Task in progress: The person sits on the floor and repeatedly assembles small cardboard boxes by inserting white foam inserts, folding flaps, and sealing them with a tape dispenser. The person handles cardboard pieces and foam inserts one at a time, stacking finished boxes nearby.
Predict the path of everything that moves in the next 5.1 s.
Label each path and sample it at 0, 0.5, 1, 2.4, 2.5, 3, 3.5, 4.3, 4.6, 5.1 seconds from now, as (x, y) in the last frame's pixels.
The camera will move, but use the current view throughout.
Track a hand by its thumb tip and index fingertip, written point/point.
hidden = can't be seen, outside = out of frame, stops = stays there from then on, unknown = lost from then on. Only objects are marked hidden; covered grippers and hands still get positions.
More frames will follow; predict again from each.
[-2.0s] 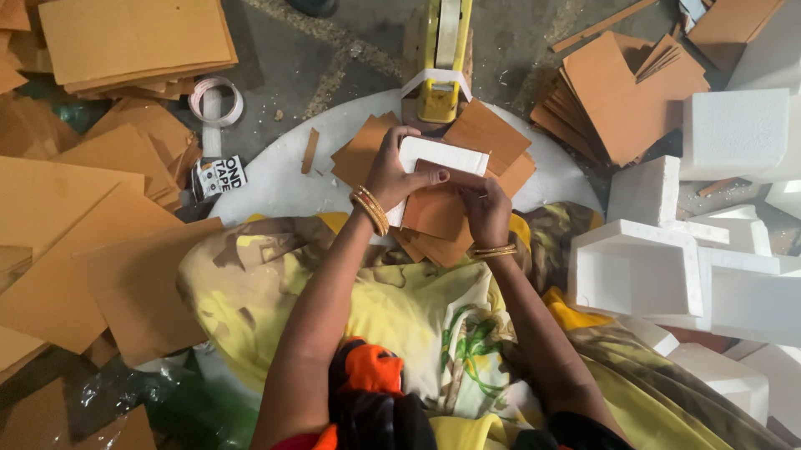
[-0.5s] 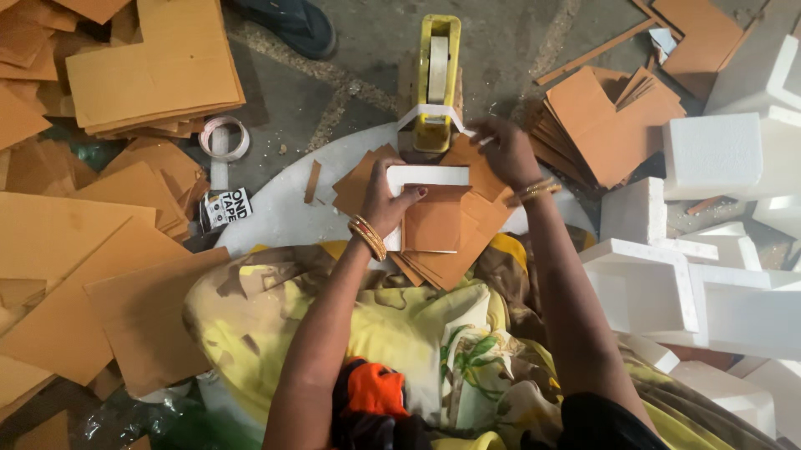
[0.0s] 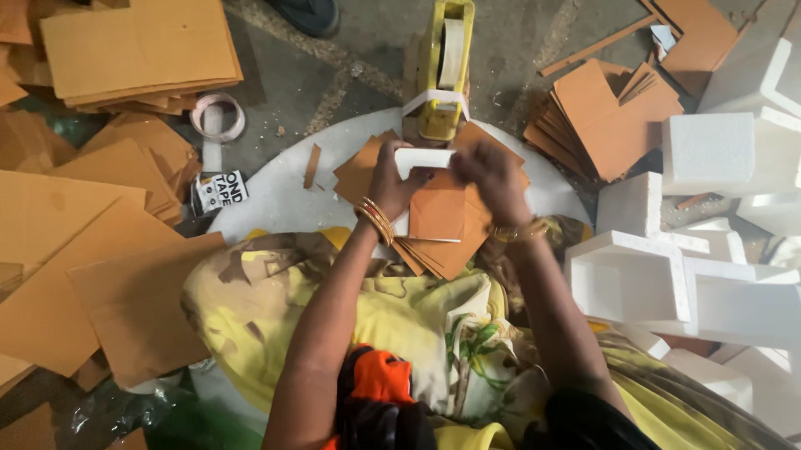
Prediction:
white foam corner clad in brown cardboard: (428, 191) (433, 185) (434, 184) (446, 216) (453, 225) (419, 194) (424, 192) (430, 195) (435, 185) (434, 186)
left hand: (430, 174)/(409, 151) (433, 167)/(412, 142) (429, 164)/(410, 142) (435, 222)/(426, 188) (442, 236)/(437, 202) (405, 201)/(381, 169) (426, 206)/(392, 143) (421, 178)/(417, 151) (431, 166)/(417, 142) (430, 170)/(420, 143)
right hand: (461, 155)/(457, 159) (448, 173)/(446, 184) (446, 180)/(457, 186) (456, 189)/(465, 137) (463, 195)/(473, 147) (476, 204)/(461, 194) (448, 189)/(451, 162) (450, 104)/(452, 112) (448, 193)/(447, 192) (445, 173)/(451, 188)

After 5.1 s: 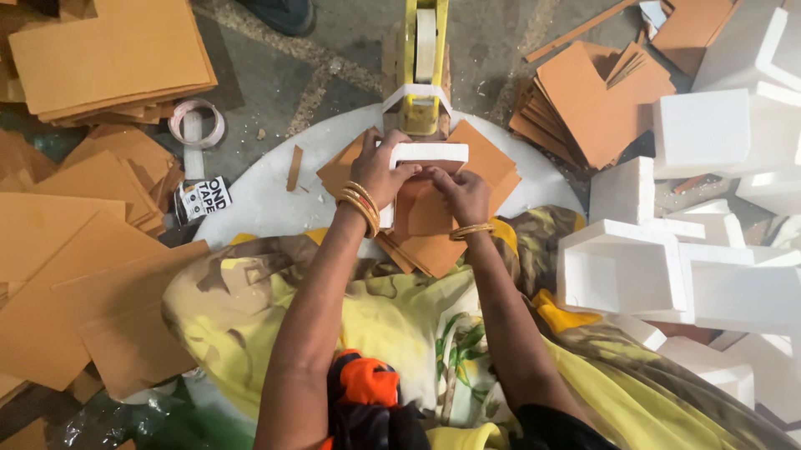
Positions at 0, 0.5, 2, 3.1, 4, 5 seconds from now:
white foam corner clad in brown cardboard: (423, 185) (411, 194) (416, 216) (414, 167) stops
left hand: (417, 169)/(406, 141) (406, 182)/(398, 154) (386, 232)/(407, 209) (418, 166)/(382, 110) (401, 153)/(386, 119) (410, 147)/(392, 116)
right hand: (434, 171)/(442, 186) (463, 153)/(464, 117) (441, 184)/(451, 143) (435, 161)/(438, 122) (424, 150)/(424, 115) (430, 144)/(424, 125)

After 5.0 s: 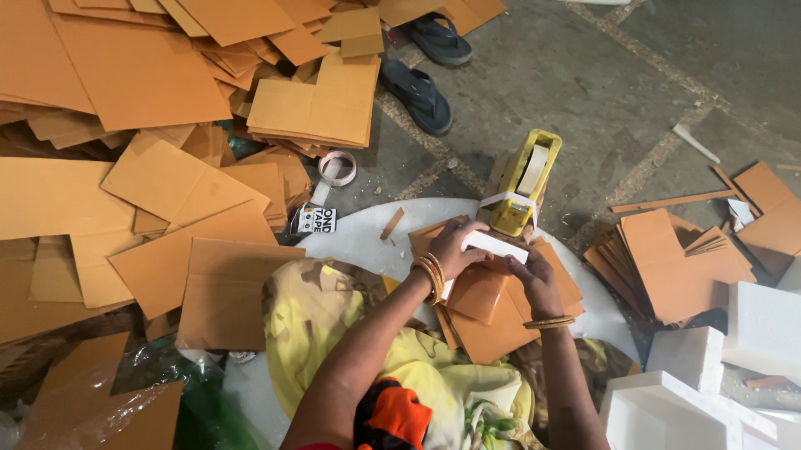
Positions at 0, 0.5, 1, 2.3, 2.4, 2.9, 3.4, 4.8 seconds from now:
white foam corner clad in brown cardboard: (484, 271) (485, 272) (479, 271) (487, 281) (485, 280) (488, 280) (483, 289) (492, 278)
left hand: (491, 256)/(484, 227) (491, 256)/(484, 231) (479, 255)/(475, 233) (491, 263)/(487, 239) (490, 262)/(487, 238) (487, 265)/(485, 241) (480, 275)/(484, 252) (463, 272)/(454, 245)
right hand: (509, 260)/(508, 242) (511, 259)/(512, 243) (505, 258)/(507, 244) (501, 277)/(499, 287) (497, 279)/(508, 294) (525, 243)/(543, 220) (506, 251)/(532, 217) (462, 317)/(468, 277)

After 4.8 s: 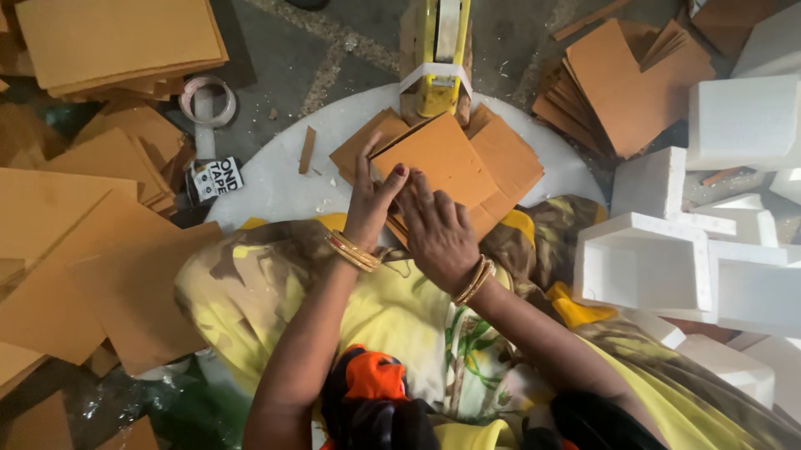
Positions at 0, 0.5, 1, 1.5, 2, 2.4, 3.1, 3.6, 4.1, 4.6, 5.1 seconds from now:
white foam corner clad in brown cardboard: (433, 169) (433, 177) (449, 167) (457, 168) (460, 179) (455, 180) (469, 210) (474, 211) (462, 212) (457, 213) (457, 203)
left hand: (399, 174)/(382, 143) (402, 161)/(395, 140) (426, 140)/(422, 122) (451, 152)/(434, 118) (450, 176)/(433, 130) (445, 175)/(432, 131) (455, 242)/(455, 193) (450, 255)/(451, 169) (401, 225)/(420, 150) (386, 192)/(391, 149) (379, 169)/(376, 143)
right hand: (415, 222)/(406, 179) (452, 60)/(448, 64) (453, 170)/(442, 150) (448, 196)/(463, 140) (453, 104)/(465, 62) (446, 103)/(457, 47) (471, 173)/(487, 108) (472, 184)/(493, 131) (483, 190)/(469, 179) (479, 198)/(466, 185) (484, 187)/(471, 176)

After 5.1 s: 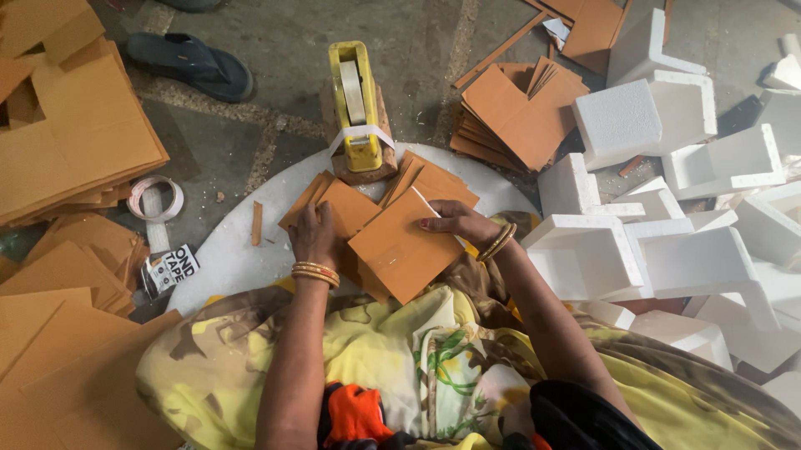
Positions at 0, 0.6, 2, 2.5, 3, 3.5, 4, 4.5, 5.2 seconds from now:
white foam corner clad in brown cardboard: (407, 244) (416, 297) hidden hidden hidden hidden hidden hidden hidden
white foam corner insert: (618, 124) (618, 124) (507, 151) (425, 225) (411, 222) (407, 225) (382, 249) (392, 254) (383, 228)
L-shaped brown cardboard sheet: (359, 212) (391, 226) (386, 216) (369, 212) (410, 183) (413, 185) (389, 216) (404, 216) hidden
L-shaped brown cardboard sheet: (526, 114) (526, 114) (526, 114) (526, 114) (526, 114) (526, 114) (526, 114) (526, 111) (398, 213)
left hand: (333, 228)/(324, 206) (339, 222)/(322, 211) (331, 215)/(320, 204) (338, 209)/(324, 206) (386, 231)/(366, 213) (383, 236)/(365, 216) (379, 236)/(354, 194) (386, 239)/(371, 208) (365, 209)/(354, 185)
right hand: (426, 224)/(414, 216) (423, 268)/(421, 269) (520, 174)/(531, 138) (382, 272)/(398, 234) (376, 280)/(376, 221) (430, 165)/(435, 158) (392, 237)/(388, 204) (487, 153)/(512, 94) (389, 286)/(398, 215)

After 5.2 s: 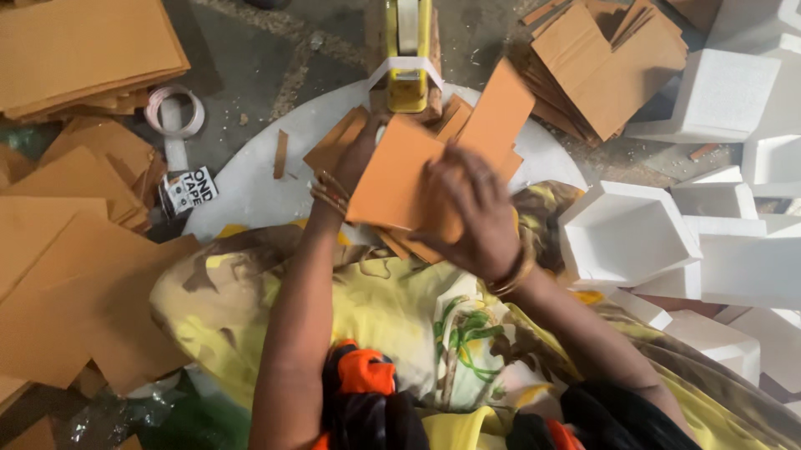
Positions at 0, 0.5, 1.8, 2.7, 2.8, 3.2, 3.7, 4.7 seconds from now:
white foam corner insert: (414, 176) (410, 156) (403, 168) (391, 154) (393, 153) (395, 148) (403, 146) (401, 153)
L-shaped brown cardboard sheet: (444, 169) (414, 191) (420, 192) (405, 177) (404, 176) (400, 179) (409, 170) (404, 176)
left hand: (398, 153)/(388, 123) (407, 159)/(387, 130) (398, 168)/(386, 131) (392, 148)/(369, 125) (392, 148)/(371, 127) (396, 142)/(376, 118) (399, 145)/(377, 117) (395, 153)/(377, 125)
right hand: (414, 243)/(438, 167) (387, 233)/(400, 184) (452, 165)/(457, 124) (439, 121)/(434, 99) (458, 83)/(445, 75) (428, 105)/(426, 110) (421, 144)/(418, 151) (420, 98)/(434, 55)

